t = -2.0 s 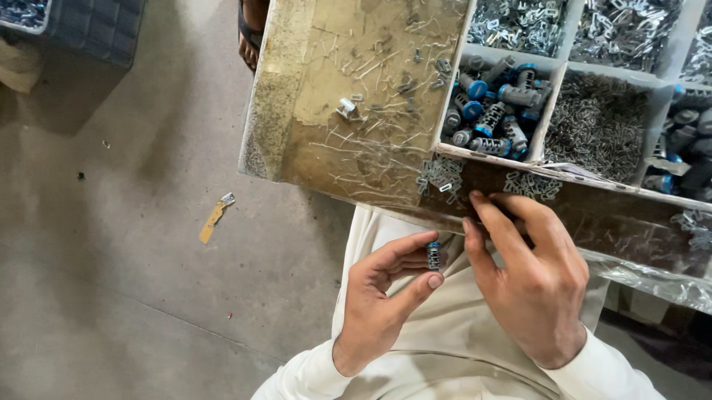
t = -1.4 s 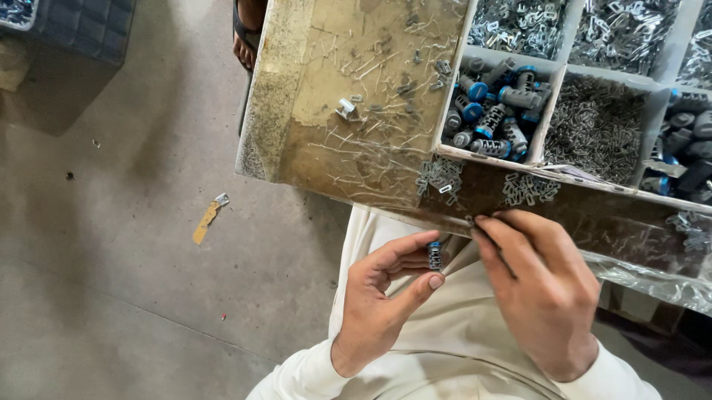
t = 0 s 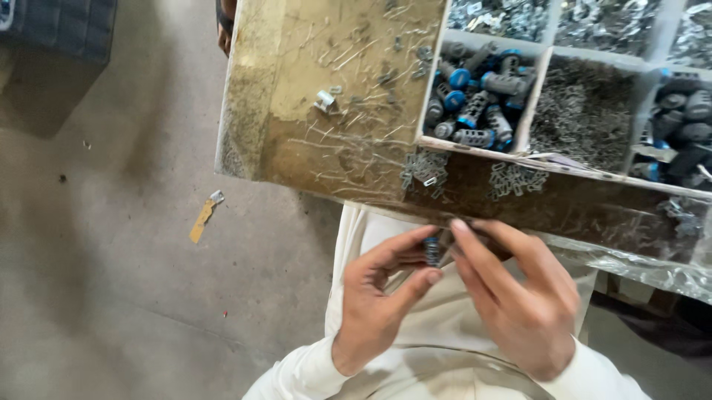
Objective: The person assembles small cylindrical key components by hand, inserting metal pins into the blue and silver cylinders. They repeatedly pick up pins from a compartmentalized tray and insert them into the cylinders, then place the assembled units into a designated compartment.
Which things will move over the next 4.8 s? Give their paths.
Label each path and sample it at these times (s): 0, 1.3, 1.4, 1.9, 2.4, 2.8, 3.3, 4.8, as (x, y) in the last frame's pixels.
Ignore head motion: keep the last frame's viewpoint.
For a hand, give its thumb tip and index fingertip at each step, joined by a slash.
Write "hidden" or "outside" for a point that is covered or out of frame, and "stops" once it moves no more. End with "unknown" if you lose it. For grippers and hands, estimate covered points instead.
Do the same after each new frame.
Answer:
blue-capped lock cylinder: (432, 250) (487, 275) (489, 276) (484, 282) (506, 290) (517, 291) (516, 287) (464, 261)
left hand: (437, 277)/(429, 230) (492, 303)/(488, 250) (493, 304)/(489, 248) (491, 308)/(480, 259) (511, 317)/(504, 270) (521, 320)/(515, 270) (518, 314)/(517, 263) (469, 288)/(461, 239)
right hand: (466, 259)/(465, 233) (501, 285)/(509, 270) (503, 285)/(509, 269) (649, 268)/(664, 250) (638, 270)/(683, 253) (583, 298)/(597, 285) (541, 305)/(553, 297) (482, 275)/(490, 256)

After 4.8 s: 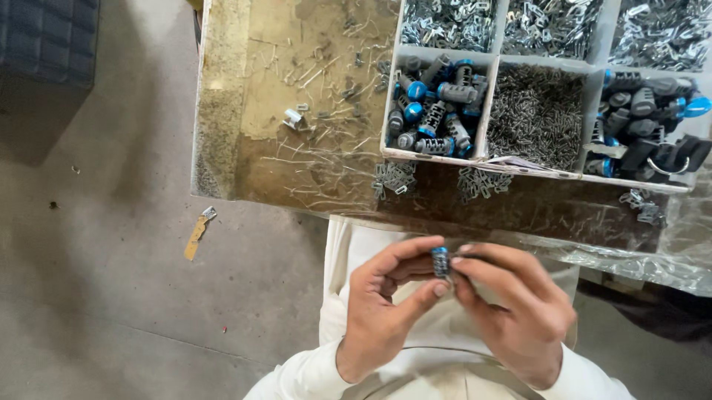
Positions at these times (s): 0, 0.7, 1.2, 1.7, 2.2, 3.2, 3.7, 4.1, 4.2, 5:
blue-capped lock cylinder: (441, 262) (459, 269) (476, 289) (476, 281) (504, 270) hidden hidden hidden hidden hidden
blue-capped lock cylinder: hidden hidden hidden hidden hidden (534, 199) (535, 207) (585, 61) (579, 68) (564, 103)
black-headed keys on a ring: (656, 157) (656, 157) (656, 157) (696, 255) (542, 276) hidden hidden hidden hidden hidden
left hand: (446, 288)/(438, 241) (459, 295)/(456, 245) (473, 304)/(474, 273) (477, 296)/(475, 268) (499, 287)/(501, 258) (533, 218)/(569, 189) (541, 225)/(556, 145) (565, 94)/(603, 28) (561, 99)/(606, 39) (547, 137)/(579, 73)
right hand: (458, 275)/(463, 257) (487, 281)/(485, 264) (496, 288)/(503, 261) (640, 221)/(659, 204) (528, 277)/(527, 256) (550, 224)/(539, 185) (550, 216)/(559, 171) (554, 128)/(577, 91) (561, 127)/(577, 98) (578, 133)/(591, 109)

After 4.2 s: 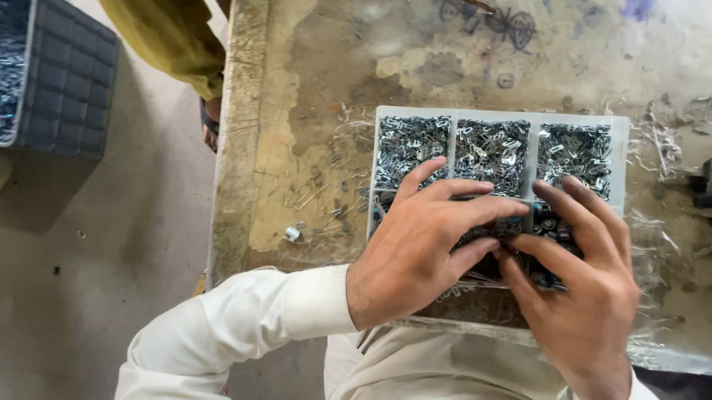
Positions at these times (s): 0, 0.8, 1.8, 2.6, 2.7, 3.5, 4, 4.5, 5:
blue-capped lock cylinder: (508, 224) (500, 249) (503, 242) (499, 251) (498, 253) (504, 245) (499, 238) (503, 249) (502, 249)
left hand: (498, 245)/(525, 206) (490, 274)/(509, 229) (494, 266)/(515, 222) (489, 272)/(525, 231) (490, 273)/(526, 232) (493, 274)/(514, 227) (489, 264)/(513, 217) (492, 275)/(514, 231) (489, 274)/(518, 230)
right hand: (505, 254)/(514, 234) (520, 256)/(528, 240) (522, 260)/(533, 245) (517, 255)/(529, 248) (517, 257)/(530, 252) (521, 260)/(530, 253) (507, 265)/(516, 244) (525, 259)/(530, 252) (516, 266)/(527, 253)

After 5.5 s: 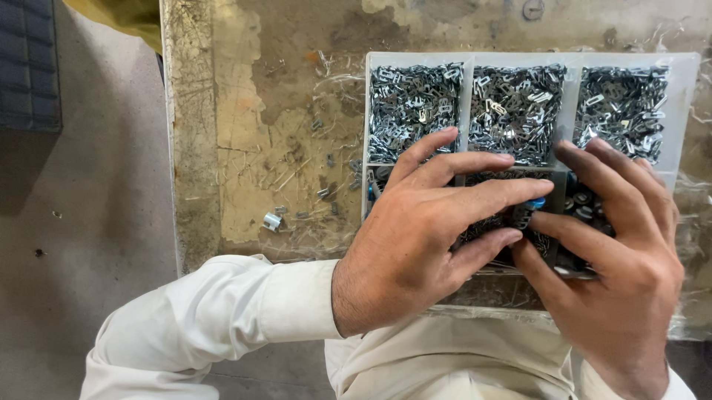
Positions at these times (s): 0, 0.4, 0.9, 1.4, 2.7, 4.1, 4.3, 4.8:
blue-capped lock cylinder: (526, 212) (535, 223) (525, 218) (511, 293) (484, 358) (456, 324) (470, 333) (472, 336)
black-headed keys on a ring: hidden hidden hidden outside (622, 228) stops
left hand: (517, 245)/(548, 185) (515, 255)/(552, 195) (505, 241)/(545, 189) (497, 307)/(528, 282) (490, 388)/(483, 335) (463, 351)/(452, 301) (474, 357)/(467, 306) (472, 360)/(475, 317)
right hand: (528, 245)/(538, 216) (546, 243)/(559, 232) (535, 226)/(550, 214) outside (635, 248)/(666, 234) (486, 334)/(493, 323) (485, 334)/(492, 326) (486, 327)/(491, 317)

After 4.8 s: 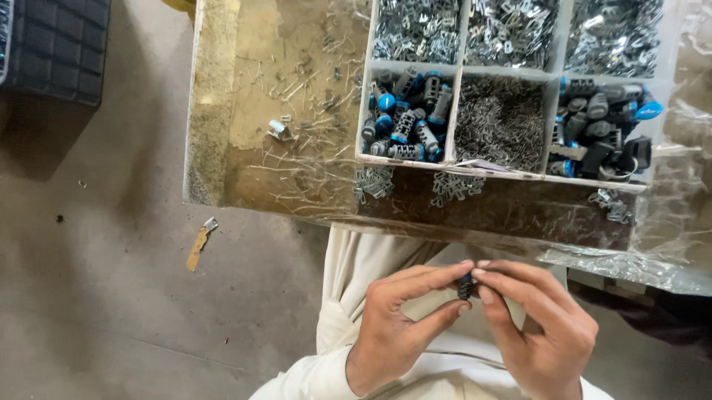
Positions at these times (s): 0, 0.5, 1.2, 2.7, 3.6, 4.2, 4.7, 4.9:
blue-capped lock cylinder: (465, 286) (446, 272) (453, 270) (386, 256) (443, 275) (461, 285) (469, 290) (470, 289)
left hand: (464, 308)/(469, 261) (451, 296)/(446, 251) (457, 293)/(452, 248) (394, 277)/(383, 234) (448, 298)/(444, 249) (464, 310)/(461, 265) (472, 313)/(469, 268) (473, 315)/(469, 269)
right hand: (479, 281)/(485, 269) (492, 222)/(491, 196) (472, 281)/(480, 264) (423, 240)/(422, 225) (452, 281)/(458, 267) (598, 242)/(614, 218) (566, 248)/(582, 221) (563, 246)/(582, 216)

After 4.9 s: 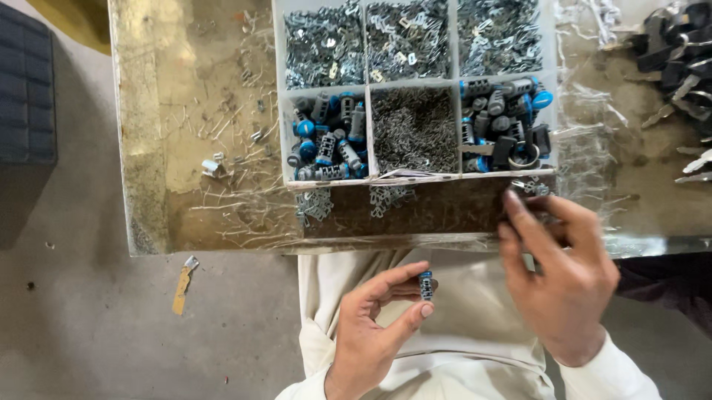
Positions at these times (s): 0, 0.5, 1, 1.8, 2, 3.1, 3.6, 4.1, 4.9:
blue-capped lock cylinder: (426, 286) (430, 286) (422, 276) (413, 278) (410, 278) (339, 268) (377, 274) (390, 275) (393, 270)
left hand: (431, 310)/(424, 266) (435, 310)/(427, 265) (429, 300)/(419, 255) (417, 302)/(410, 254) (411, 302)/(404, 254) (348, 290)/(336, 248) (383, 297)/(373, 252) (393, 299)/(383, 251) (400, 293)/(390, 250)
right hand: (502, 229)/(509, 198) (517, 191)/(530, 173) (446, 284)/(456, 270) (428, 284)/(431, 270) (428, 282)/(425, 266) (365, 245)/(360, 223) (402, 279)/(402, 262) (404, 284)/(403, 269) (437, 244)/(434, 226)

